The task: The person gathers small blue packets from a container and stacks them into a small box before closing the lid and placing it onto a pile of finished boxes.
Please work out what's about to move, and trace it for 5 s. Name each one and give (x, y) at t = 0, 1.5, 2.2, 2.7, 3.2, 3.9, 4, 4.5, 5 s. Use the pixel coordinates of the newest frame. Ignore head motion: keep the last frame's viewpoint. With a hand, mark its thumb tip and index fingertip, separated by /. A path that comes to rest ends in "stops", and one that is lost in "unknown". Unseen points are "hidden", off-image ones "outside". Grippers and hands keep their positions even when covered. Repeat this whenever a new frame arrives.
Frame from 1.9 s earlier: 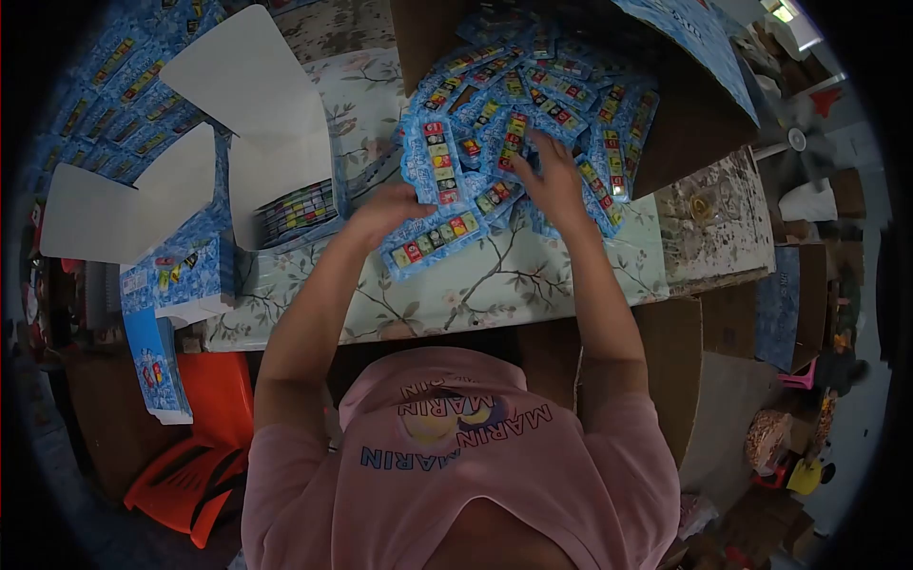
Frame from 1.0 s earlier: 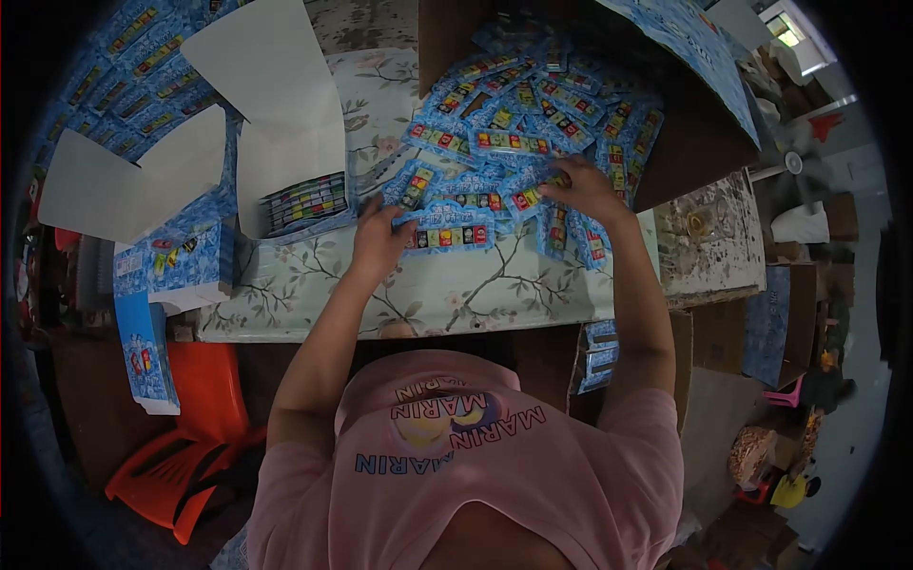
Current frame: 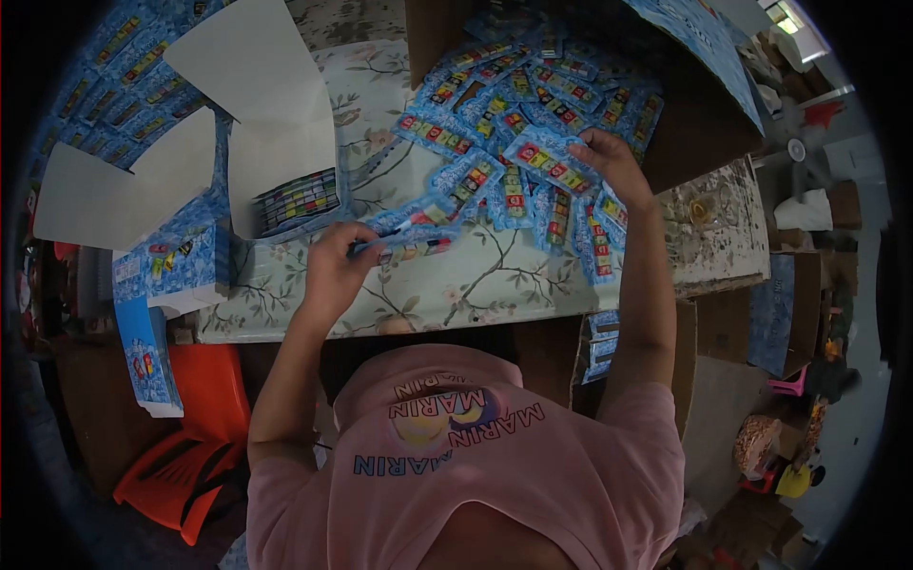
stack of blue packets: (414, 238) (448, 266) (450, 266) (453, 266) (452, 268) (433, 277) (438, 273) (464, 263) (459, 227)
left hand: (381, 248)/(374, 242) (430, 289)/(423, 236) (430, 291)/(424, 245) (432, 290)/(424, 244) (432, 293)/(425, 247) (412, 299)/(384, 236) (419, 298)/(381, 228) (458, 296)/(408, 214) (325, 228)/(302, 194)
right hand: (566, 149)/(569, 152) (505, 148)/(530, 140) (470, 196)/(495, 161) (464, 225)/(472, 178) (472, 172)/(481, 131) (508, 234)/(506, 219) (491, 245)/(488, 229) (487, 304)/(490, 238) (460, 269)/(479, 207)

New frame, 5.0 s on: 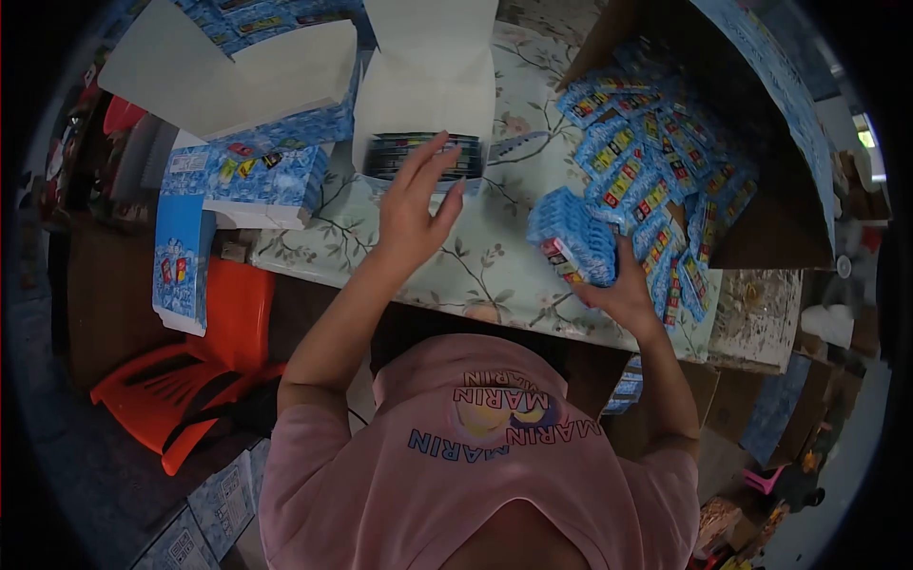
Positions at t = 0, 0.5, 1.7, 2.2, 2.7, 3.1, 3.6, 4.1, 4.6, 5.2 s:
stack of blue packets: (573, 239) (412, 106) (433, 113) stops
stack of blue packets: hidden hidden (601, 233) (541, 233) (572, 256) (566, 253) (580, 255) (528, 248) (548, 265) (534, 271)
left hand: (469, 196)/(461, 154) (435, 160)/(425, 136) (571, 244)/(588, 200) (527, 231)/(525, 223) (559, 262)/(564, 251) (556, 263)/(561, 251) (565, 252)/(565, 246) (505, 263)/(503, 244) (524, 265)/(509, 261) (508, 276)/(510, 259)
right hand: (572, 280)/(602, 230) (436, 125)/(447, 75) (635, 203)/(652, 182) (684, 291)/(698, 286) (673, 281)/(688, 276) (636, 249)/(658, 233) (613, 210)/(620, 197) (597, 194)/(609, 170) (571, 163)/(571, 128) (549, 183)/(559, 170)

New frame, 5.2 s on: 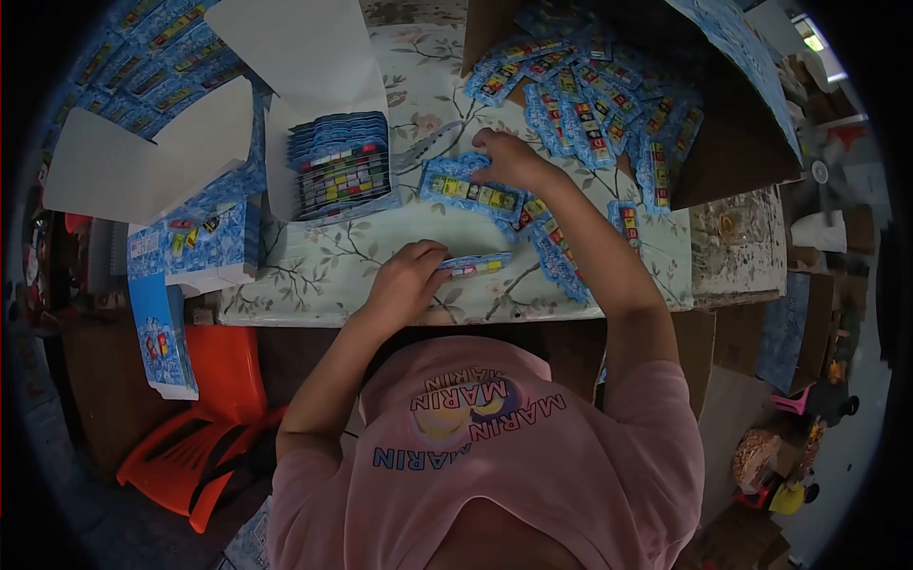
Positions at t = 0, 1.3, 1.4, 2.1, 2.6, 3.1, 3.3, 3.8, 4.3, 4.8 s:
small blue box with white-lined lid: (332, 161) (332, 161) (332, 161) (332, 161) (332, 161) (332, 161) (332, 161) (332, 161) (356, 165) (367, 175)
stack of blue packets: (471, 265) (476, 247) (475, 245) (494, 237) (555, 201) (543, 214) (499, 146) (316, 116) (348, 135) (361, 133)
left hand: (446, 277)/(444, 259) (448, 261)/(444, 247) (442, 258)/(439, 244) (491, 255)/(439, 188) (546, 232)/(517, 152) (517, 240)/(505, 168) (373, 149)/(352, 117) (313, 148)/(292, 134) (298, 206)/(298, 193) (308, 222)/(293, 198)
right hand: (472, 171)/(481, 155) (552, 255)/(575, 243) (559, 234)/(574, 221) (521, 270)/(526, 216) (563, 240)/(586, 186) (558, 246)/(565, 203) (505, 177)/(518, 132) (327, 111)/(331, 81) (307, 135)/(334, 129) (449, 118)/(455, 101)

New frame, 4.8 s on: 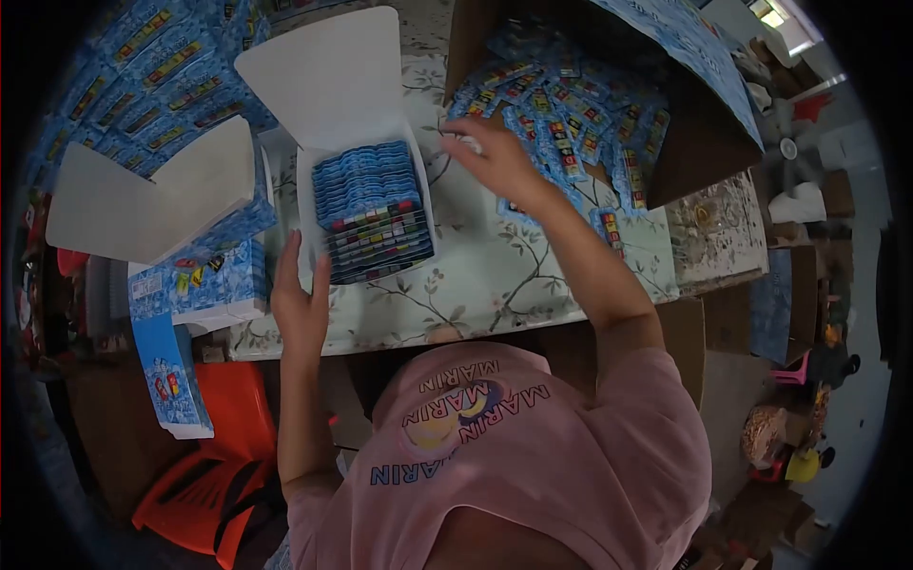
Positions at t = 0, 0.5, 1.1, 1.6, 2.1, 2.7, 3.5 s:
small blue packet: (522, 211) (532, 205) (329, 131) (336, 153) hidden hidden hidden
left hand: (321, 254)/(303, 233) (388, 159)/(359, 140) (377, 173)/(351, 163) (315, 182)/(303, 169) (330, 154)/(327, 154) (314, 162)/(303, 147) (369, 297)/(354, 246)
right hand: (444, 150)/(446, 133) (544, 211)/(553, 175) (359, 120)/(352, 113) (381, 148)/(368, 144) (380, 146)/(401, 131) (394, 135)/(395, 121) (411, 284)/(389, 239)

